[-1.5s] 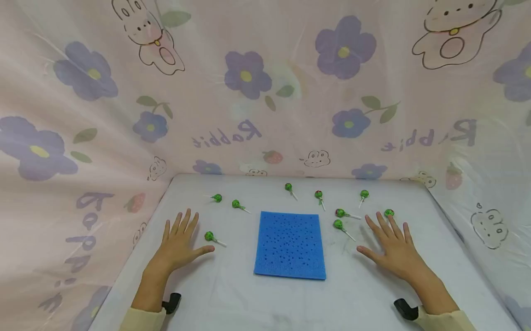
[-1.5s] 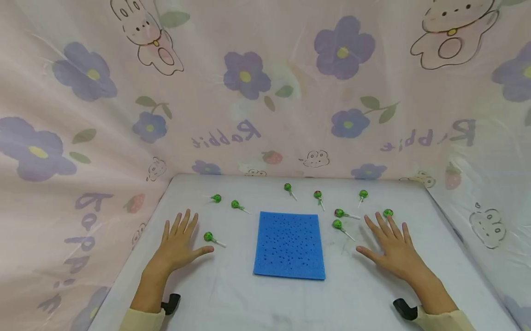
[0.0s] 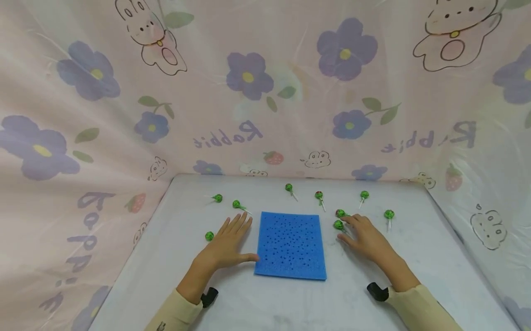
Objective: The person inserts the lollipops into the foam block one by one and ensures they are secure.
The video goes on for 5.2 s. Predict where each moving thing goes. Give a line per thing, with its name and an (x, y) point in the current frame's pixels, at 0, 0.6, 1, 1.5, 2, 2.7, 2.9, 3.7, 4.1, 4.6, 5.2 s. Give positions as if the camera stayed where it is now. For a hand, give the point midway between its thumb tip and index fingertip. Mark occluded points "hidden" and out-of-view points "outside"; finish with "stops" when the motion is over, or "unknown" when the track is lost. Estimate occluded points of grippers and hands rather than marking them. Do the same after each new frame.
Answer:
green lollipop: (339, 225) (339, 225) (338, 224) (337, 226) (333, 221) (319, 214) (316, 213) (302, 213) (294, 213) (285, 213) (280, 213)
left hand: (256, 241) (267, 249) (271, 253) stops
right hand: (343, 230) (341, 229) (339, 228) (337, 230) (333, 224) (319, 216) (316, 216) (304, 214) (295, 214) (286, 214) (280, 213)

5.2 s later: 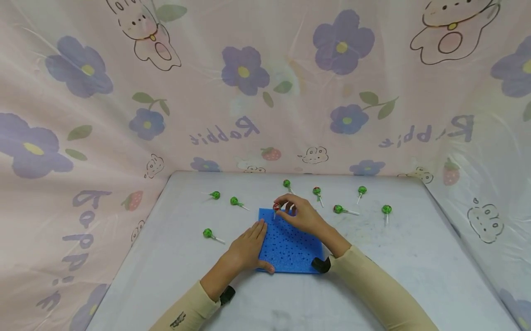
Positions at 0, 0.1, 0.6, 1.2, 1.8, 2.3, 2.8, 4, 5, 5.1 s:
green lollipop: (339, 210) (339, 210) (339, 210) (339, 210) (339, 210) (339, 210) (339, 210) (339, 209) (322, 200) (319, 200)
right hand: (278, 209) (278, 210) (276, 211) (275, 213) (276, 213) (282, 214) (300, 213) (338, 209) (323, 202) (320, 201)

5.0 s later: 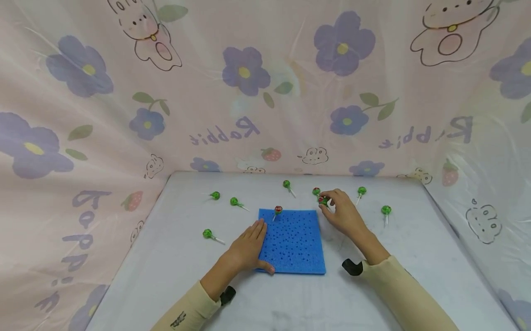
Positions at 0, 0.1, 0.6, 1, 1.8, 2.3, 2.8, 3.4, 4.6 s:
green lollipop: (323, 200) (319, 201) (309, 202) (299, 207) (291, 210) stops
right hand: (324, 202) (320, 201) (310, 203) (300, 207) (292, 210) stops

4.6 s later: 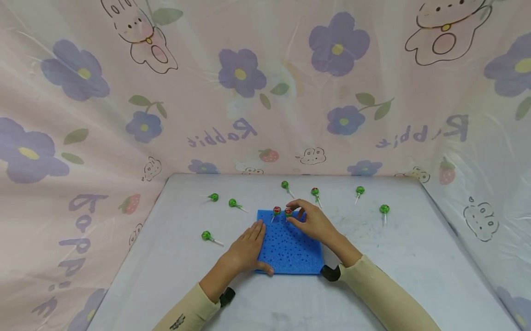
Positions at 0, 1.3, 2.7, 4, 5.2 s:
green lollipop: (384, 210) (384, 210) (386, 207) (386, 207) (352, 200)
right hand: (290, 215) (329, 216) (382, 201) (383, 209) (354, 198)

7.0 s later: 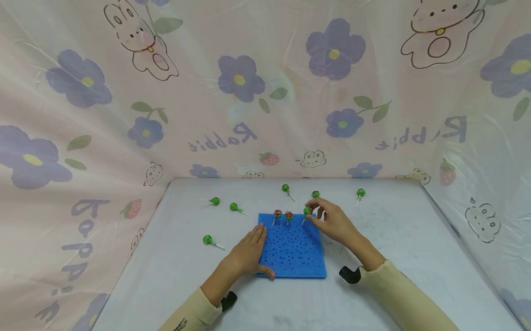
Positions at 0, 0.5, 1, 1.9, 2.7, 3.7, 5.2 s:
right hand: (309, 213) (306, 213) (304, 213) (303, 215) (302, 217) (305, 215) (359, 194)

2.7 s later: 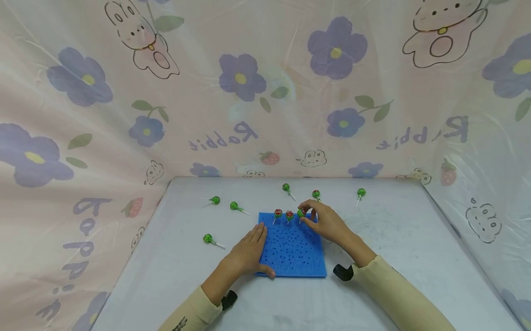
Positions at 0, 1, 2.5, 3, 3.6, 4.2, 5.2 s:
right hand: (303, 216) (305, 214) (359, 194) (366, 192) (364, 192) (363, 194) (353, 194)

